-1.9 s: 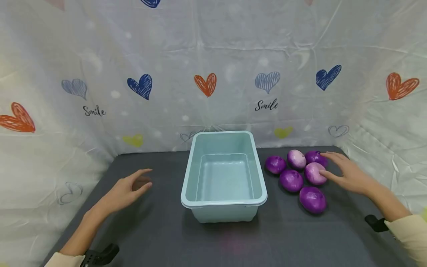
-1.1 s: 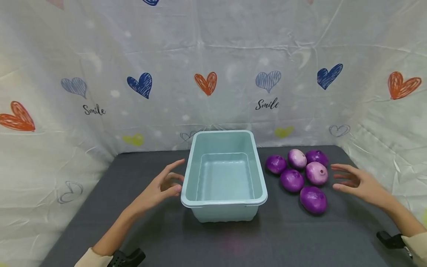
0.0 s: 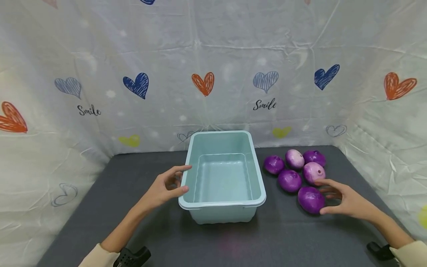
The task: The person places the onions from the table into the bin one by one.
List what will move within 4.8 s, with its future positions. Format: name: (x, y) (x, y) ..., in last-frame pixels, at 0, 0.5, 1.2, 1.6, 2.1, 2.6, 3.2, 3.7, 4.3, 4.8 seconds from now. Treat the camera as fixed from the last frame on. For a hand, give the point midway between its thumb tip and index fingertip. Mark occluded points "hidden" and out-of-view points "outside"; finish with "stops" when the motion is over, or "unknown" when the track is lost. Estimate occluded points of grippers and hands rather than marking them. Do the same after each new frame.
large purple onion: (311, 200) (309, 198) (310, 183) (302, 170) (289, 154) (265, 141) (240, 147) (209, 193) stops
right hand: (301, 192) (293, 195) (296, 180) (290, 167) (276, 151) (254, 140) (233, 139) (250, 142) (274, 149) (291, 156)

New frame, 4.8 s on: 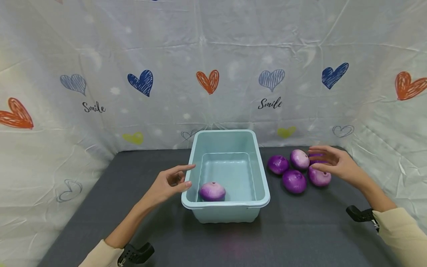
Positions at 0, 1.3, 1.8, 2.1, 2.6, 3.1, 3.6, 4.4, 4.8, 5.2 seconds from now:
pale purple onion: (320, 175) (319, 174) (320, 173) (320, 169) (314, 165) (308, 161) (303, 155) (289, 147) (280, 142) (268, 139)
right hand: (296, 156) (304, 171) (303, 170) (303, 167) (299, 163) (294, 159) (290, 152) (277, 145) (267, 140) (256, 138)

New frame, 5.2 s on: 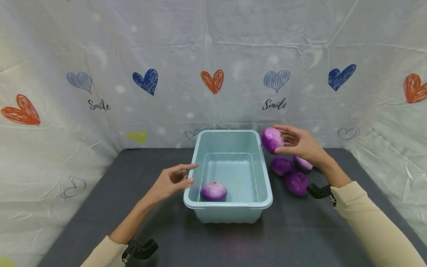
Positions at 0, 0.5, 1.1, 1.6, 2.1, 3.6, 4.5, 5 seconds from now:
pale purple onion: (273, 140) (258, 142) (237, 164) stops
right hand: (260, 138) (246, 140) (251, 143) (271, 146) (292, 150) (305, 157) (310, 160) (315, 157)

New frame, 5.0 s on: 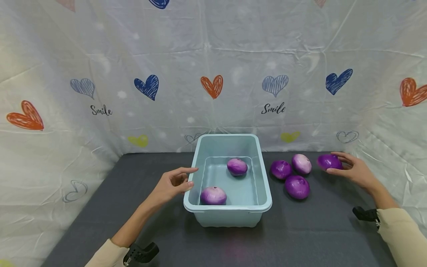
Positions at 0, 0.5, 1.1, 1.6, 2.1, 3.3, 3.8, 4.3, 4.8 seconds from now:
dark purple onion: (330, 162) (324, 161) (314, 160) (303, 155) (290, 148) (249, 144) (240, 199) stops
right hand: (314, 160) (309, 159) (300, 158) (290, 152) (276, 146) (236, 142) (236, 143) (265, 146) (290, 152)

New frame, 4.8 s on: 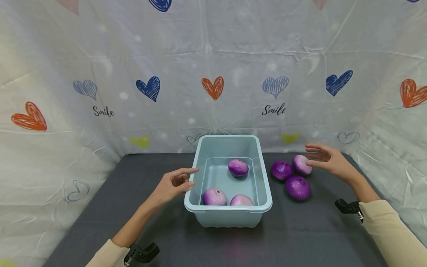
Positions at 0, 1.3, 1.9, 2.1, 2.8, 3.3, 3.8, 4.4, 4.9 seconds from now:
small pale purple onion: (302, 165) (303, 165) (311, 163) (312, 160) (308, 154) (299, 152) (280, 147) (257, 144) (241, 146)
right hand: (291, 153) (287, 163) (296, 160) (298, 158) (296, 153) (287, 149) (269, 145) (246, 143) (230, 146)

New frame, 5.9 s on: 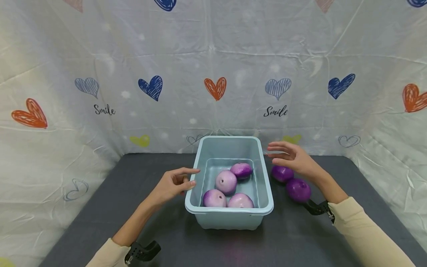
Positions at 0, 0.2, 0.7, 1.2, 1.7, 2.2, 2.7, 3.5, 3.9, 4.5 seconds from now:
round dark purple onion: (299, 190) (299, 190) (299, 190) (299, 190) (299, 190) (299, 190) (302, 181) (295, 165) (288, 159) (274, 153)
right hand: (256, 152) (266, 155) (283, 165) (285, 178) (282, 186) (283, 185) (289, 177) (282, 161) (275, 155) (262, 150)

